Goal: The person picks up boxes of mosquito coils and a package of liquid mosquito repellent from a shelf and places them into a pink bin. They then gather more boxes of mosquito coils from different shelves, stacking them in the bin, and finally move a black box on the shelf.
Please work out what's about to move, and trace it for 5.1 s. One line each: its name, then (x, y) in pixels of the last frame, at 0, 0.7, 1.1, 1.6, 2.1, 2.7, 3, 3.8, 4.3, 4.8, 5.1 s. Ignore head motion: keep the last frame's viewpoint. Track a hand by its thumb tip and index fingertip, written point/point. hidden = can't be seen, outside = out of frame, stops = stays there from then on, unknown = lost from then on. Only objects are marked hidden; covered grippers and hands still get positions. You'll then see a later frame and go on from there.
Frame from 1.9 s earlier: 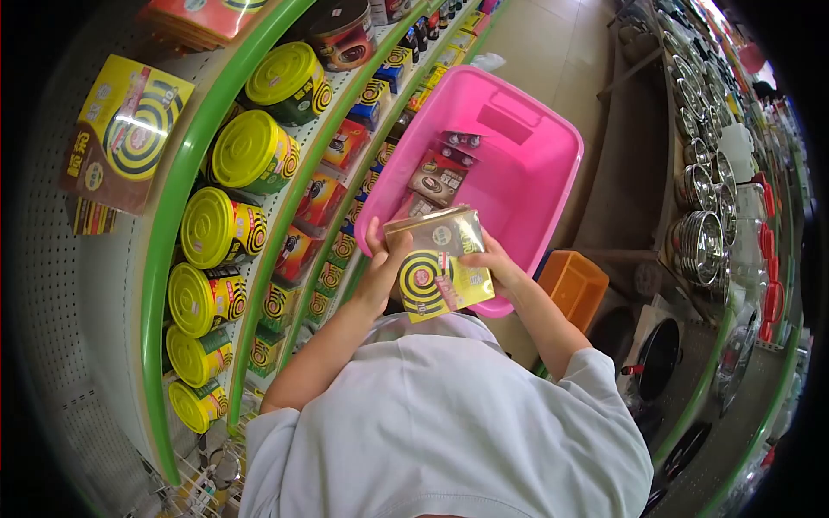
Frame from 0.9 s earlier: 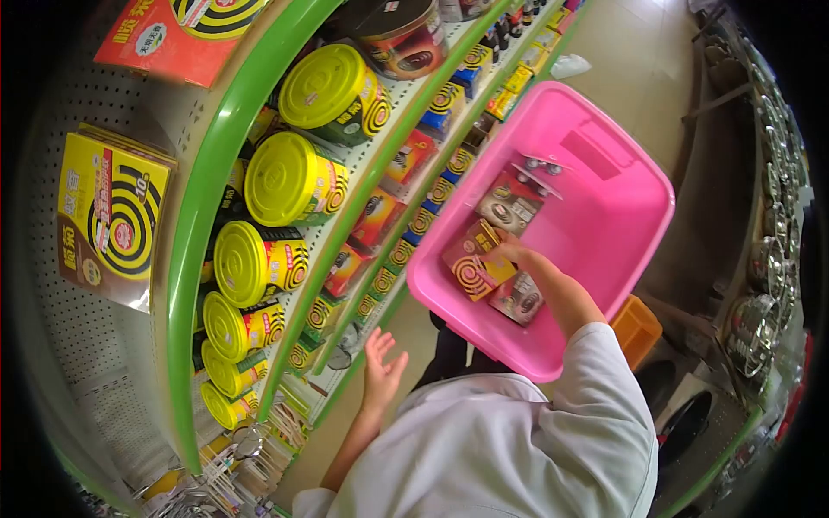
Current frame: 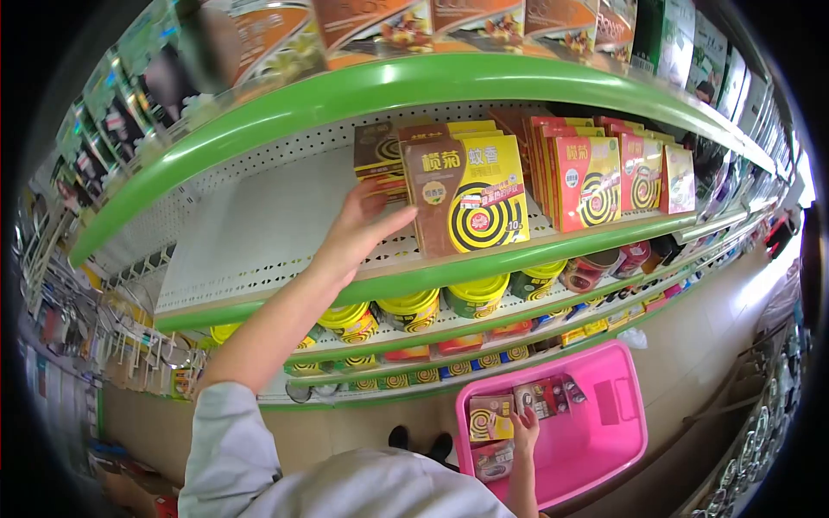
stack of brown and yellow mosquito coil boxes: (466, 192) (469, 193) (506, 312) (506, 444) (501, 443) (512, 457) (549, 473) (492, 416) stops
stack of brown and yellow mosquito coil boxes: (378, 153) (378, 153) (378, 153) (378, 153) (378, 153) (378, 153) (378, 153) (378, 153) (378, 153) (404, 162) (406, 165)
left hand: (409, 216)/(379, 182) (448, 205)/(444, 189) (454, 345)/(455, 280) (492, 441)/(495, 410) (488, 432)/(496, 416) (497, 448)/(500, 420) (455, 419)/(452, 390) (406, 410)/(400, 384) (354, 210)/(341, 175) (383, 125)/(385, 139) (383, 140)/(377, 152)
right hand: (512, 414)/(526, 407) (524, 426)/(532, 416) (557, 436)/(569, 420) (572, 451)/(566, 415) (523, 449)/(549, 423) (529, 460)/(537, 448) (562, 476)/(557, 470) (501, 419)/(517, 421) (511, 426)/(520, 431) (534, 446)/(535, 444) (534, 429)/(547, 410)

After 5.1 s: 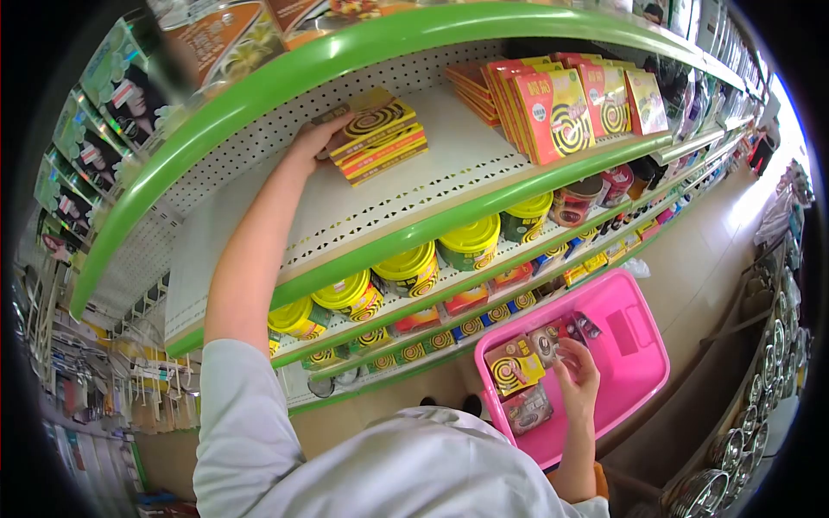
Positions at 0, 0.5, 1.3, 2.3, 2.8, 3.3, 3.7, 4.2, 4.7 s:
stack of brown and yellow mosquito coil boxes: (376, 135) (375, 149) (400, 175) (559, 410) (533, 411) stops
left hand: (349, 115)/(345, 129) (327, 133)/(339, 156) (337, 188)/(358, 173) (461, 359)/(463, 338) (429, 382)/(421, 368) (409, 432)/(401, 419) (420, 497)/(411, 486) (491, 487)/(480, 470) (623, 422)/(616, 408)
right hand: (556, 364)/(564, 343) (422, 153)/(455, 147) (447, 198)/(464, 165) (566, 411)/(578, 398) (539, 414)/(536, 400) (530, 404)/(539, 397) (587, 422)/(599, 403) (647, 427)/(660, 415) (677, 363)/(678, 355)

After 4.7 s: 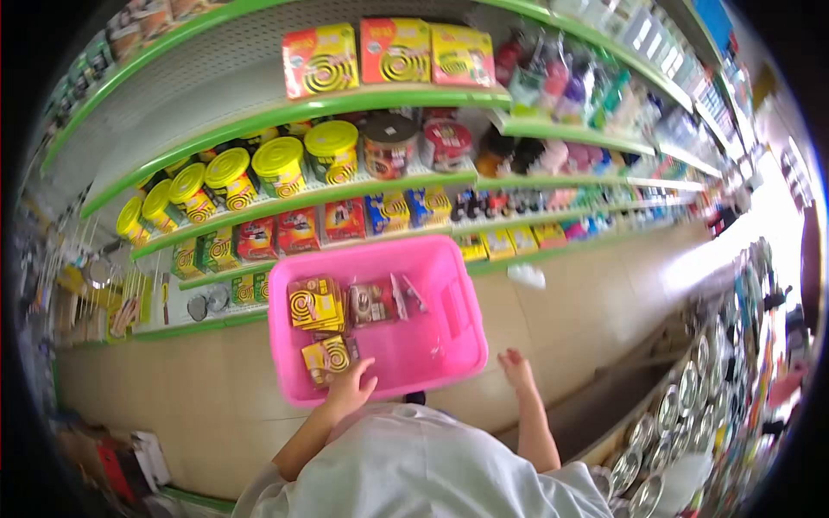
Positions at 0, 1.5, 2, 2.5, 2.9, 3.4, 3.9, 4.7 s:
stack of yellow and pink cartoon mosquito coil boxes: (462, 56) (462, 56) (462, 56) (463, 55) (462, 56) (479, 55) (491, 47) (480, 216)
left hand: (374, 380)/(369, 361) (501, 333)/(476, 327) (484, 308)/(461, 304) (475, 320)/(454, 323) (473, 299)/(453, 299) (472, 291)/(452, 290) (475, 283)/(454, 278) (451, 239)/(435, 228)
right hand: (498, 355)/(507, 350) (556, 216)/(548, 201) (499, 70)/(504, 59) (479, 61)/(470, 51) (477, 63)/(467, 51) (488, 60)/(484, 47) (503, 56)/(494, 45) (500, 203)/(463, 190)

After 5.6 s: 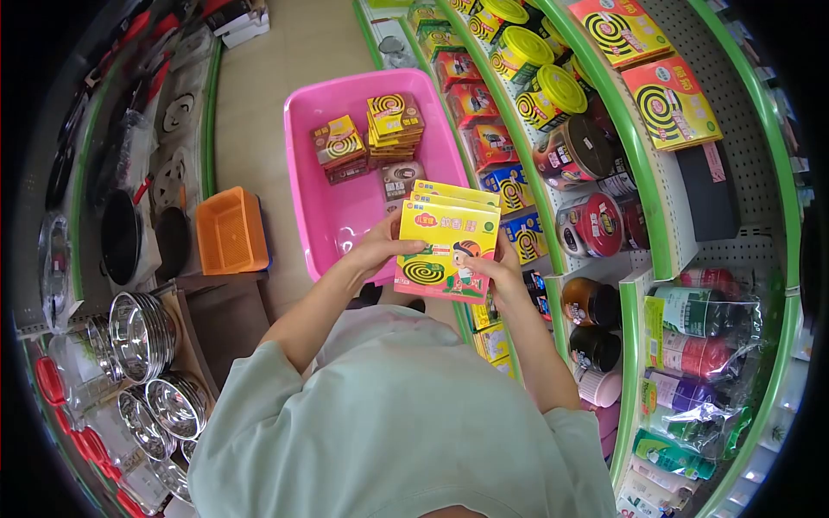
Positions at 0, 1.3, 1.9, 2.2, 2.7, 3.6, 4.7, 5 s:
stack of yellow and pink cartoon mosquito coil boxes: (447, 243) (363, 178) (343, 137) (369, 183) (370, 188) (355, 207) stops
stack of red and yellow mosquito coil boxes: (671, 102) (671, 102) (671, 102) (671, 102) (671, 102) (671, 102) (674, 107) (680, 119)
left hand: (425, 247)/(424, 211) (351, 178)/(347, 177) (331, 140)/(332, 142) (355, 179)/(358, 180) (359, 186)/(363, 189) (370, 189)/(378, 192) (357, 229)/(358, 228) (349, 225)/(350, 226)
right hand: (467, 261)/(479, 222) (516, 302)/(512, 299) (497, 322)/(496, 318) (496, 317)/(495, 313) unknown

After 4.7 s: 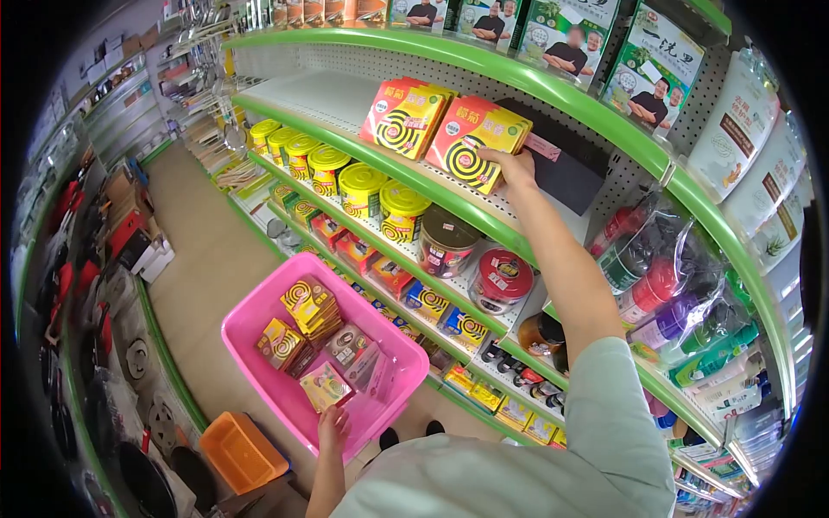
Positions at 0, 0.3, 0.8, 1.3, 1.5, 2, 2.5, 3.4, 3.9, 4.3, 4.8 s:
stack of red and yellow mosquito coil boxes: (478, 144) (488, 149) (516, 179) (417, 361) (407, 380) (430, 378) (423, 375) (423, 362) (410, 366) (417, 370) (421, 379)
left hand: (331, 407)/(333, 405) (323, 408)/(326, 407) (328, 414)/(327, 410) (346, 392)/(358, 375) (360, 388)/(372, 374) (405, 396)/(393, 375) (389, 390)/(380, 371) (391, 393)/(378, 374) (365, 395)/(362, 379) (379, 396)/(374, 381) (384, 397)/(388, 383)
right hand: (481, 153)/(492, 147) (493, 156)/(502, 148) (540, 197)/(532, 186) (454, 376)/(442, 358) (442, 388)/(432, 370) (467, 379)/(451, 360) (469, 365)/(457, 360) (476, 344)/(458, 340) (468, 345)/(453, 341) (458, 357)/(446, 353) (452, 378)/(443, 369)

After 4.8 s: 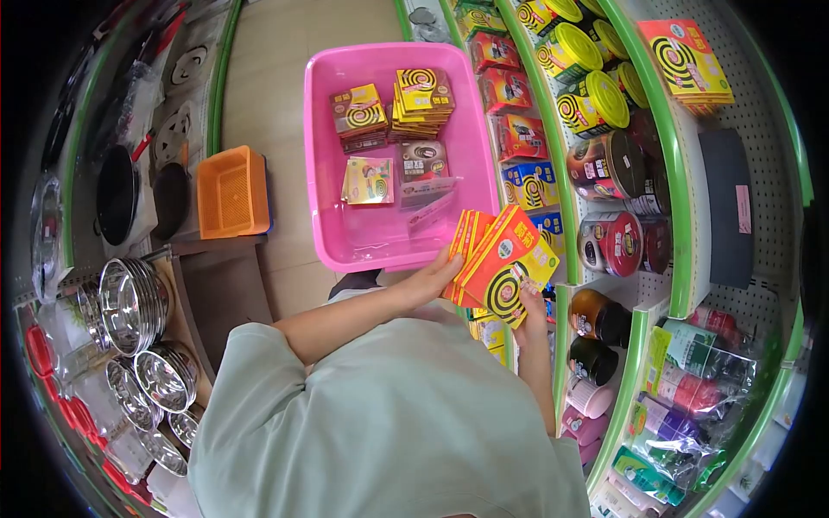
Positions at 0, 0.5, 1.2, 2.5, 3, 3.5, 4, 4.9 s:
stack of red and yellow mosquito coil boxes: (500, 263) (462, 253) (367, 211) (378, 213) (376, 219) stops
left hand: (461, 254)/(467, 239) (449, 242)/(443, 225) (377, 204)/(358, 178) (378, 206)/(366, 205) (382, 207)/(376, 200) (378, 220)/(375, 210) (368, 200)/(353, 184) (363, 231)/(355, 216)
right hand: (525, 288)/(520, 270) (469, 280)/(494, 242) (517, 281)/(527, 261) (544, 284)/(545, 272) (546, 290)/(547, 278) (596, 270)/(600, 248) (708, 95)/(720, 118) (690, 73)/(692, 73)

